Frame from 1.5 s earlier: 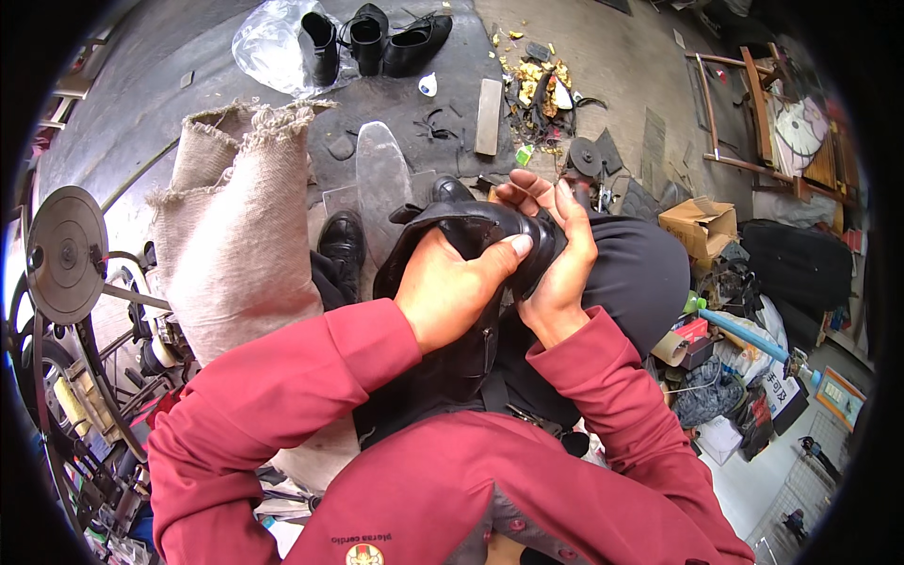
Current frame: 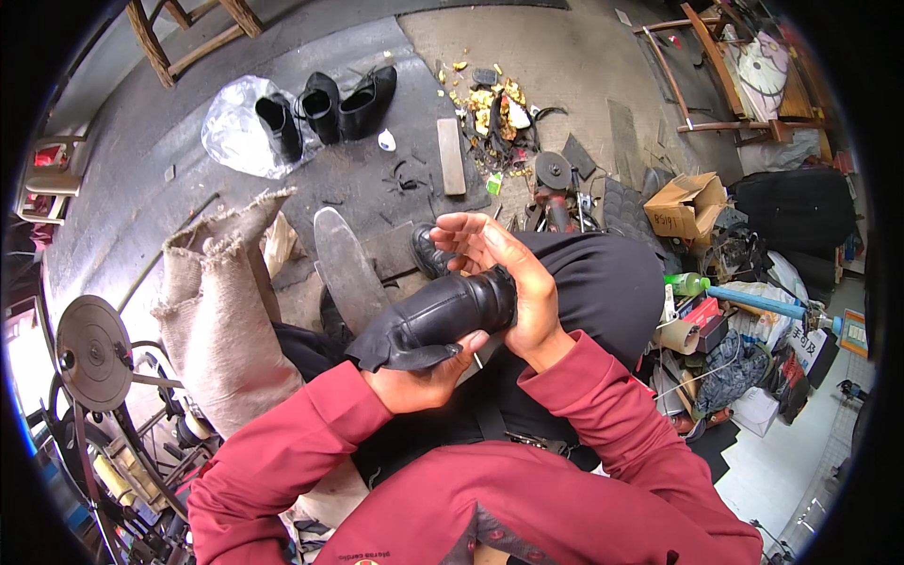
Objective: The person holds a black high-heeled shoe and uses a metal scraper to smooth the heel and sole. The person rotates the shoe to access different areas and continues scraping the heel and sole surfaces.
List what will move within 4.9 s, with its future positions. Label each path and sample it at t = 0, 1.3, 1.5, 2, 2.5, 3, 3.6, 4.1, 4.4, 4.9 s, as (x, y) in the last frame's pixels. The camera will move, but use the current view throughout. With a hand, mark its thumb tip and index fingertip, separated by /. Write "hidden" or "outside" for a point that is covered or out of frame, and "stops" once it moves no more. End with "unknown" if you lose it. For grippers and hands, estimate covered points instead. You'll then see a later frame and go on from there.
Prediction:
black leather ankle boot: (438, 314) (405, 282) (384, 257) (368, 272) (341, 288) (237, 319) (249, 338) (245, 299) (248, 272) (259, 242)
small white glue bottle: (387, 140) (387, 140) (387, 140) (387, 140) (387, 140) (387, 140) (397, 147) (375, 97) (388, 179) (401, 288)
left hand: (476, 362)/(484, 324) (440, 371)/(427, 297) (432, 372)/(422, 311) (407, 376)/(406, 339) (400, 359)/(383, 324) (300, 355)/(264, 329) (298, 385)/(277, 363) (316, 354)/(301, 335) (311, 337)/(281, 304) (310, 332)/(286, 286)
right hand: (494, 228)/(447, 219) (546, 350)/(497, 231) (515, 306)/(475, 237) (454, 306)/(426, 269) (429, 301)/(406, 269) (399, 175)/(410, 158) (390, 151)/(397, 135) (373, 102)/(369, 81) (397, 201)/(367, 141) (395, 307)/(386, 264)

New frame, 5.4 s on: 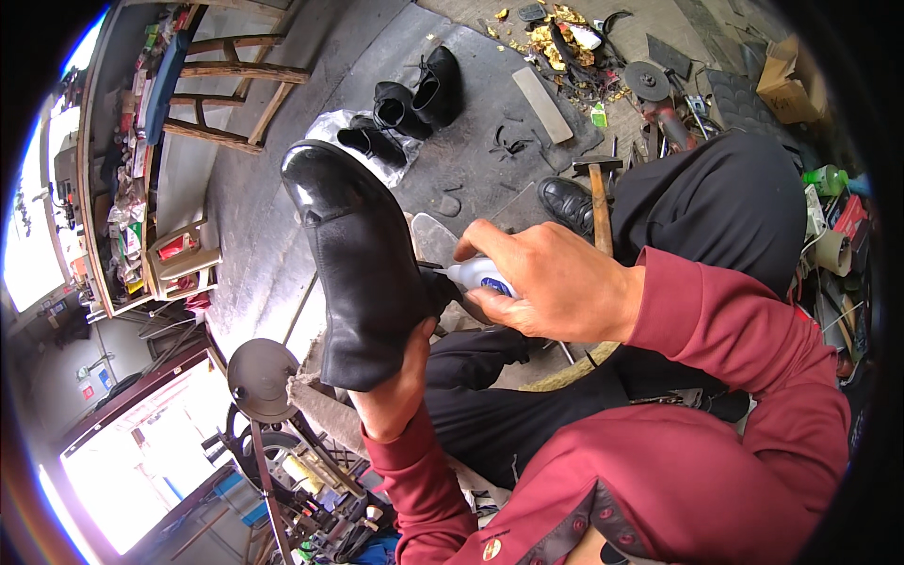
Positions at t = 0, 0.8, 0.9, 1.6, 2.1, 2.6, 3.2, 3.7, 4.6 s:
black leather ankle boot: (364, 268) (352, 291) (349, 293) (308, 355) (334, 388) (356, 393) (455, 353) (585, 425) (612, 349)
small white glue bottle: (482, 277) (475, 256) (476, 251) (504, 147) (496, 112) (484, 107) stops
left hand: (427, 326)/(395, 292) (413, 332)/(376, 302) (407, 330)/(372, 303) (387, 351)/(318, 345) (408, 389)/(363, 385) (447, 391)/(426, 376) (500, 379)/(472, 339) (546, 418)/(564, 379) (592, 375)/(613, 354)
right hand: (483, 291)/(480, 256) (483, 276)/(468, 229) (481, 271)/(468, 223) (504, 157)/(509, 136) (504, 115)/(506, 100) (513, 111)/(514, 89) (423, 198)/(433, 247) (539, 263)/(513, 313) (591, 237)/(565, 276)

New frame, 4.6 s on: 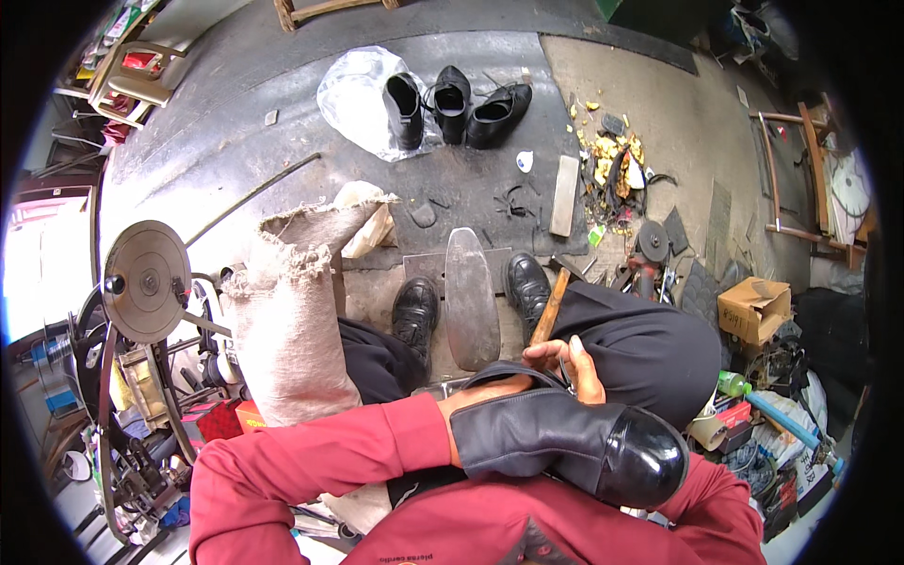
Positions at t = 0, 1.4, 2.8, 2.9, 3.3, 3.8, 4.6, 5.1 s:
black leather ankle boot: (558, 435) (554, 417) (568, 404) (569, 407) (571, 406) (566, 411) (566, 417) (557, 438)
left hand: (542, 452)/(564, 441) (516, 456)/(559, 430) (517, 456)/(574, 414) (516, 455)/(573, 415) (517, 455)/(571, 415) (527, 455)/(561, 422) (523, 458)/(551, 435) (515, 458)/(539, 431)
right hand: (576, 339)/(531, 354) (552, 336)/(518, 356) (570, 322)/(535, 342) (569, 325)/(538, 345) (570, 322)/(531, 344) (563, 324)/(525, 346) (559, 337)/(522, 340) (590, 318)/(525, 339)

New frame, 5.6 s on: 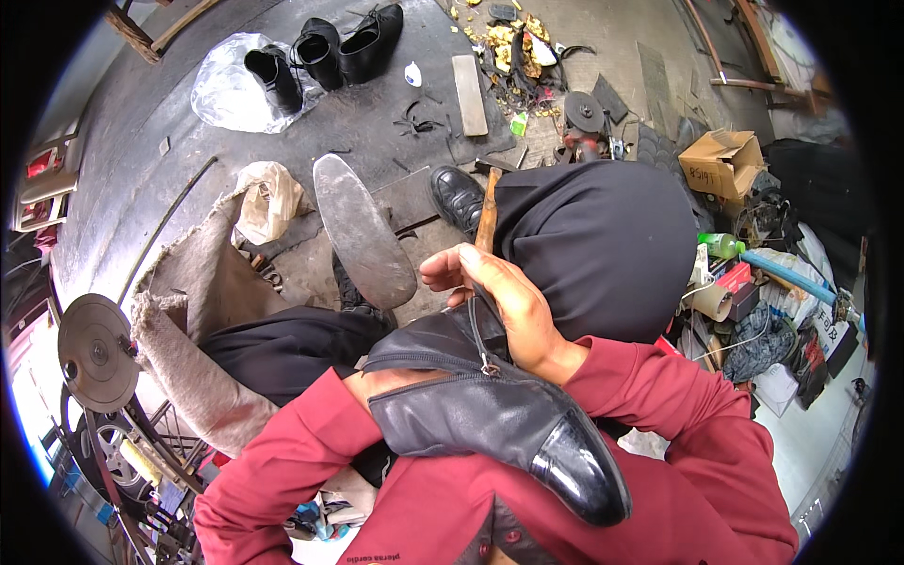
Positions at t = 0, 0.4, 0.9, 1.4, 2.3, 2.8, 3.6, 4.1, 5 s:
black leather ankle boot: (480, 403) (503, 386) (513, 359) (515, 356) (530, 337) (527, 332) (452, 247) (418, 230) (412, 238)
left hand: (471, 394)/(480, 370) (479, 394)/(498, 368) (494, 408)/(486, 371) (499, 397)/(507, 359) (506, 388)/(519, 346) (503, 377)/(522, 338) (458, 355)/(463, 297) (446, 327)/(438, 256) (442, 337)/(438, 267)
right hand: (471, 249)/(428, 270) (488, 250)/(451, 264) (483, 268)/(465, 256) (488, 284)/(482, 259) (500, 233)/(467, 248) (502, 249)/(466, 247) (486, 222)/(435, 226) (482, 215)/(430, 223) (463, 233)/(407, 244)

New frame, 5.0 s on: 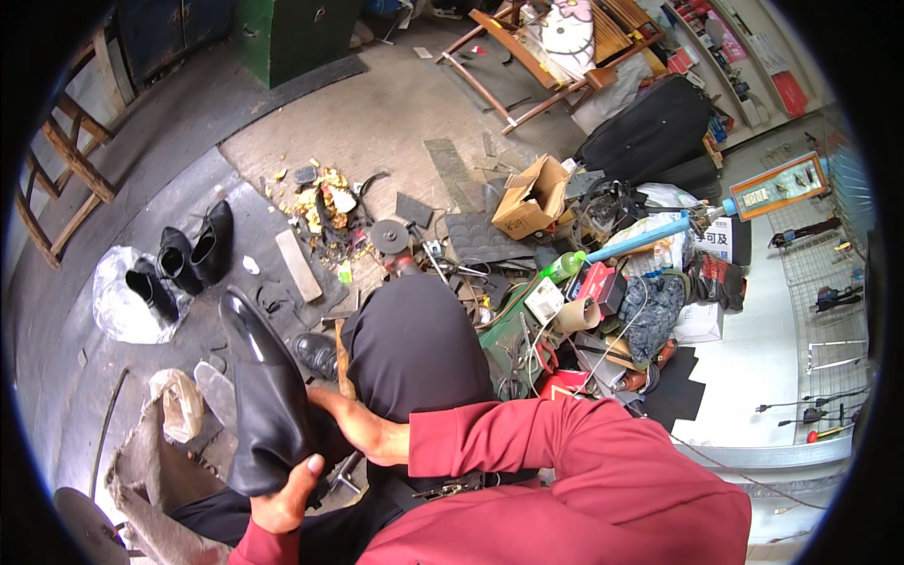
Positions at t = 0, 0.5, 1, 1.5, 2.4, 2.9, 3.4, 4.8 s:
black leather ankle boot: (271, 403) (285, 408) (285, 401) (289, 395) (255, 393) (251, 400) (266, 391) (301, 416)
left hand: (315, 462)/(294, 417) (328, 468)/(316, 425) (328, 454)/(317, 426) (334, 456)/(318, 419) (281, 444)/(270, 395) (251, 429)/(262, 392) (306, 486)/(263, 389) (299, 398)/(313, 388)
right hand: (305, 386)/(276, 408) (304, 395)/(284, 404) (308, 389)/(287, 403) (309, 386)/(292, 402) (310, 367)/(282, 393) (314, 366)/(284, 378) (345, 332)/(307, 348) (336, 303)/(285, 316)

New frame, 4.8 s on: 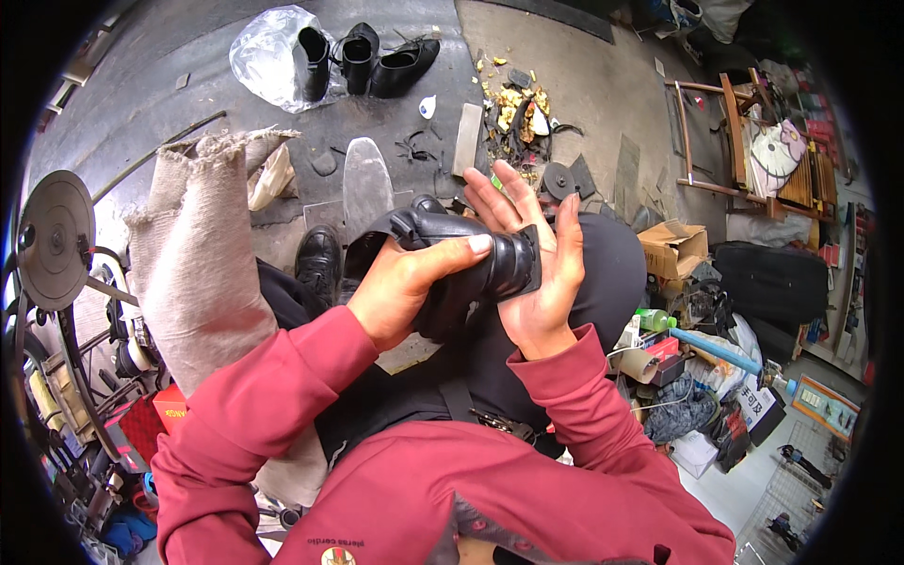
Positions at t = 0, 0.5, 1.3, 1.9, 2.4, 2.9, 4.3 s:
black leather ankle boot: (449, 261) (456, 262) (152, 215) (163, 264) (232, 282) (254, 279) outside
metal shoe last stand: (367, 186) (367, 186) (367, 186) (414, 210) (338, 86) (268, 91) hidden
left hand: (479, 244)/(485, 246) (443, 192)/(471, 206) (68, 245)/(94, 185) (126, 277)/(162, 222) (278, 321)/(275, 295) (302, 306)/(295, 302) outside
right hand: (586, 197)/(498, 167) (602, 193)/(507, 165) (501, 190)/(461, 192) (364, 234)/(362, 215) (326, 148)/(333, 171) (313, 163)/(321, 139) (473, 286)/(439, 214)

